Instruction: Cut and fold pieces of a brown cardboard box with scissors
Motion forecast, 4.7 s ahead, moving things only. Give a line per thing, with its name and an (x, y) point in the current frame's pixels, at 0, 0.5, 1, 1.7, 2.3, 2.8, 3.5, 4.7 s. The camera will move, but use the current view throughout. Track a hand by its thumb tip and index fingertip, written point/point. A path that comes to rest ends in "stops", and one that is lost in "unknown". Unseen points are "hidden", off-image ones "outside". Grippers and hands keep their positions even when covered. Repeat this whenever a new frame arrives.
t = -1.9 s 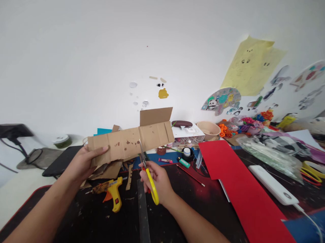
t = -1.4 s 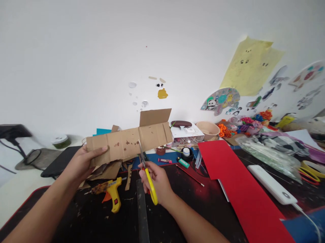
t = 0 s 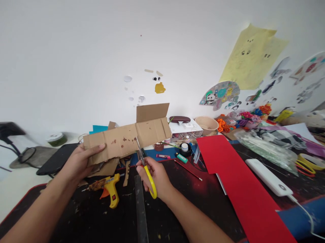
stained brown cardboard strip: (112, 143) (113, 144) (117, 145) (118, 146) (118, 146) (117, 146) (120, 150) (122, 151)
brown cardboard piece with flap: (153, 126) (156, 127) (158, 130) (158, 131) (155, 133) (154, 134) (158, 139) (158, 139)
scissors with yellow and red handles: (145, 167) (145, 168) (148, 167) (149, 167) (148, 170) (146, 171) (148, 171) (150, 170)
left hand: (109, 146)/(107, 139) (111, 147)/(108, 141) (116, 150)/(108, 143) (119, 152)/(110, 143) (117, 152)/(110, 144) (116, 150)/(109, 143) (119, 152)/(115, 147) (123, 155)/(117, 146)
right hand: (134, 168)/(136, 167) (134, 170)/(134, 165) (137, 165)/(139, 170) (142, 163)/(148, 173) (137, 166)/(141, 173) (134, 170)/(136, 167) (137, 166)/(138, 170) (142, 161)/(141, 172)

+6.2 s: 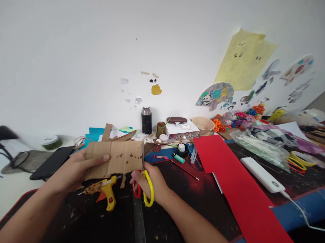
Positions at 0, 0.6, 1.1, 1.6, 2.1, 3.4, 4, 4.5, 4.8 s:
stained brown cardboard strip: (114, 158) (115, 162) (116, 162) (100, 147) (96, 144) (33, 128) (21, 125) (38, 126) (99, 141)
brown cardboard piece with flap: (151, 147) (155, 146) (156, 146) (156, 156) (156, 156) (148, 157) (111, 152) (100, 154) hidden
scissors with yellow and red handles: (143, 175) (147, 172) (147, 172) (137, 182) (126, 199) (133, 210) stops
left hand: (115, 156)/(110, 150) (115, 168)/(113, 151) (117, 169)/(115, 153) (101, 153)/(96, 142) (94, 149)/(94, 140) (29, 138)/(26, 126) (14, 134)/(5, 124) (34, 132)/(35, 128) (96, 143)/(98, 139)
right hand: (132, 172)/(132, 171) (139, 163)/(138, 173) (141, 161)/(137, 174) (123, 183)/(130, 188) (114, 213)/(128, 198) (150, 160)/(154, 168) (113, 150)/(116, 157) (89, 157)/(92, 163) (131, 143)/(125, 155)

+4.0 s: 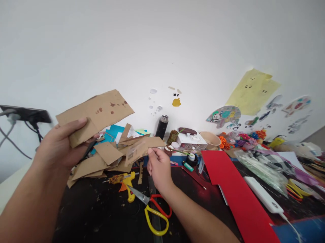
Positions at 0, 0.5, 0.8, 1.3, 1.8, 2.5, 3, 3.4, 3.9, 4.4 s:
stained brown cardboard strip: (95, 116) (103, 118) (135, 138) (148, 150) (147, 148) (149, 150) (148, 146) (137, 140) (134, 138) (133, 139)
brown cardboard piece with flap: (143, 148) (130, 149) hidden hidden hidden hidden hidden hidden hidden hidden
left hand: (92, 122)/(86, 114) (102, 123)/(99, 119) (136, 140)/(131, 136) (148, 152)/(143, 148) (147, 151)/(139, 145) (146, 148)/(141, 147) (149, 149)/(145, 151) (140, 140)/(137, 136) (136, 138)/(134, 134) (135, 138)/(133, 135)
right hand: (148, 147)/(146, 154) (124, 150)/(121, 156) (159, 144)/(150, 154) (162, 149)/(165, 160) (165, 149)/(163, 160) (169, 146)/(166, 157) (166, 147)/(164, 157) (144, 170)/(143, 176) (155, 229)/(152, 209) (162, 217)/(158, 210)

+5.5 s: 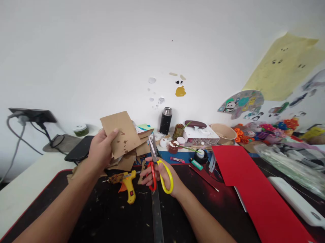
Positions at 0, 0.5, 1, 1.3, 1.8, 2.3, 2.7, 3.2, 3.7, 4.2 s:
stained brown cardboard strip: (121, 134) (136, 145) (138, 146) (138, 148) (138, 149) (137, 148) (135, 146) (137, 147) stops
scissors with yellow and red handles: (156, 163) (157, 169) stops
left hand: (120, 129)/(119, 127) (137, 139)/(135, 134) (142, 140)/(138, 135) (142, 142)/(139, 136) (143, 141)/(139, 136) (142, 140)/(138, 135) (141, 138)/(135, 136) (142, 141)/(137, 137) (140, 141)/(136, 137) (139, 141)/(136, 137)
right hand: (158, 163)/(145, 162) (149, 167)/(147, 170) (145, 169)/(148, 173) (146, 168)/(151, 173) (146, 168)/(153, 174) (145, 168)/(148, 172) (144, 169)/(146, 169) (145, 168)/(148, 172) (146, 167)/(152, 174) (146, 167)/(153, 173)

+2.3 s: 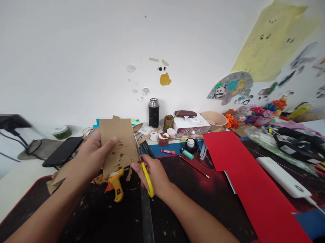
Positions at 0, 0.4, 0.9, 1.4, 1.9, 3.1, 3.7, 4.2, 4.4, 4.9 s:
stained brown cardboard strip: (118, 145) (115, 143) (117, 144) (118, 145) (118, 145) (118, 145) (118, 144) (114, 141) (118, 145) (125, 152)
scissors with yellow and red handles: (143, 165) (142, 166) (143, 166) (144, 166) (144, 166) (144, 165) (144, 165) (145, 163) stops
left hand: (121, 136)/(120, 131) (118, 134)/(116, 132) (121, 136)/(118, 133) (120, 137)/(118, 133) (119, 137)/(118, 134) (120, 137)/(118, 133) (120, 137)/(119, 132) (116, 134)/(114, 130) (120, 137)/(119, 130) (128, 144)/(127, 141)
right hand: (130, 164)/(136, 168) (129, 166)/(133, 165) (130, 165)/(135, 168) (131, 163)/(139, 170) (131, 163)/(140, 169) (130, 163)/(140, 170) (132, 162)/(139, 170) (137, 157)/(136, 165) (141, 157)/(136, 160) (138, 156)/(139, 165)

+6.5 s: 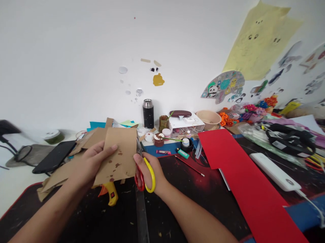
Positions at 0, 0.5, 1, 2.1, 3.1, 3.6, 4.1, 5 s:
stained brown cardboard strip: (118, 155) (117, 155) (119, 158) (107, 147) (110, 142) (121, 150) (115, 153) (109, 134)
scissors with yellow and red handles: (142, 162) (147, 158) (148, 158) (149, 157) (142, 161) (152, 155) (150, 156) (146, 159)
left hand: (122, 145)/(120, 144) (122, 146)/(121, 143) (124, 148)/(124, 146) (112, 141)/(109, 137) (109, 137)/(111, 132) (119, 150)/(121, 148) (108, 148)/(110, 141) (104, 136)/(101, 131)
right hand: (135, 153)/(136, 166) (139, 150)/(136, 154) (138, 151)/(139, 157) (138, 152)/(141, 156) (133, 154)/(133, 159) (142, 149)/(144, 153) (141, 149)/(142, 156) (138, 151)/(135, 155)

